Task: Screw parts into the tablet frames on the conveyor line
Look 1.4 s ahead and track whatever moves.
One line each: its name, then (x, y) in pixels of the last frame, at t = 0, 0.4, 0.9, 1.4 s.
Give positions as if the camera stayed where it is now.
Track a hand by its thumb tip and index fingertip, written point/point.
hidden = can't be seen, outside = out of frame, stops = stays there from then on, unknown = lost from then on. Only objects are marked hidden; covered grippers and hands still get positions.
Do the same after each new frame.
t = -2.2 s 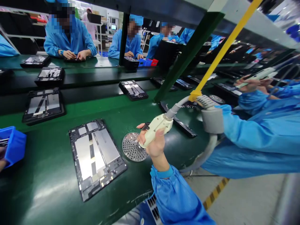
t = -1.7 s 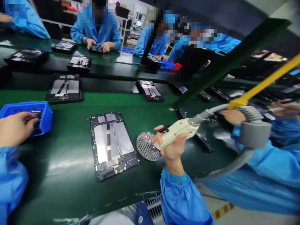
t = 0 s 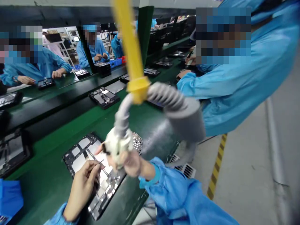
cream electric screwdriver: hidden (139, 127) (137, 129) (115, 130)
small thin metal bracket: (100, 162) (102, 164) (101, 164) (69, 157)
left hand: (100, 164)/(101, 166) (99, 166)/(101, 166) (96, 165)/(96, 167) (69, 155)/(68, 159)

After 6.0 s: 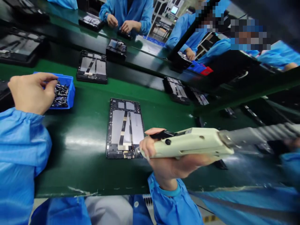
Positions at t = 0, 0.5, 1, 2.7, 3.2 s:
cream electric screwdriver: (188, 143) (169, 144) (206, 167) hidden (131, 75)
small thin metal bracket: hidden (131, 119) (141, 133) (113, 100) (115, 101)
left hand: (57, 79)/(53, 75) (127, 121)/(129, 117) (138, 133)/(136, 136) (111, 99)/(112, 101) (113, 101)/(112, 103)
right hand: (217, 163)/(150, 133) (182, 161)/(138, 141) (187, 159)/(154, 152) unknown

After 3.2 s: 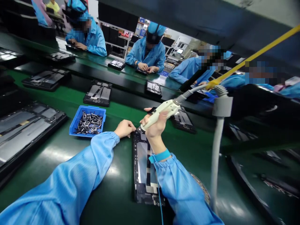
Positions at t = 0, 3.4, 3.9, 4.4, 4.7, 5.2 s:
cream electric screwdriver: (161, 114) (283, 211) (278, 208) (285, 212) (271, 218) (223, 205)
right hand: (167, 110)/(146, 110) outside/(229, 189) outside/(229, 189) outside/(227, 185) outside/(203, 185) outside/(178, 188)

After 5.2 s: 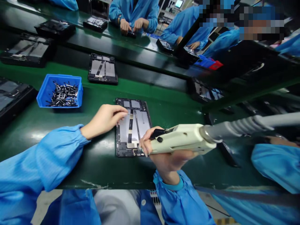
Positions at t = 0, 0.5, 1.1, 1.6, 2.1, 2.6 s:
cream electric screwdriver: (180, 139) (294, 163) (234, 146) (222, 141) (240, 129) (156, 73)
small thin metal bracket: (129, 113) (148, 130) (146, 130) (146, 126) (119, 98) (120, 100)
left hand: (127, 114)/(129, 115) (146, 130)/(145, 131) (148, 129)/(141, 130) (146, 125)/(140, 126) (118, 97)/(116, 99) (118, 100)/(117, 101)
right hand: (193, 155)/(148, 138) outside/(201, 134) (248, 151)/(194, 133) (241, 150)/(188, 137) (268, 139)/(199, 119) (165, 63)/(135, 75)

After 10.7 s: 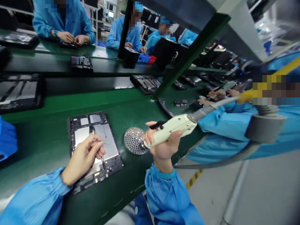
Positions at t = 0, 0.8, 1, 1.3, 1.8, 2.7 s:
cream electric screwdriver: (171, 129) (167, 127) (166, 126) (166, 127) (167, 127) (118, 110)
small thin metal bracket: (103, 142) (107, 141) (107, 141) (106, 141) (106, 141) (78, 120)
left hand: (104, 142)/(103, 144) (106, 141)/(101, 142) (106, 141)/(101, 142) (106, 142)/(100, 142) (106, 142)/(100, 142) (75, 120)/(76, 121)
right hand: (183, 130)/(149, 127) (170, 127)/(147, 126) (168, 127)/(145, 125) (169, 126)/(146, 123) (167, 126)/(146, 125) (118, 111)/(98, 113)

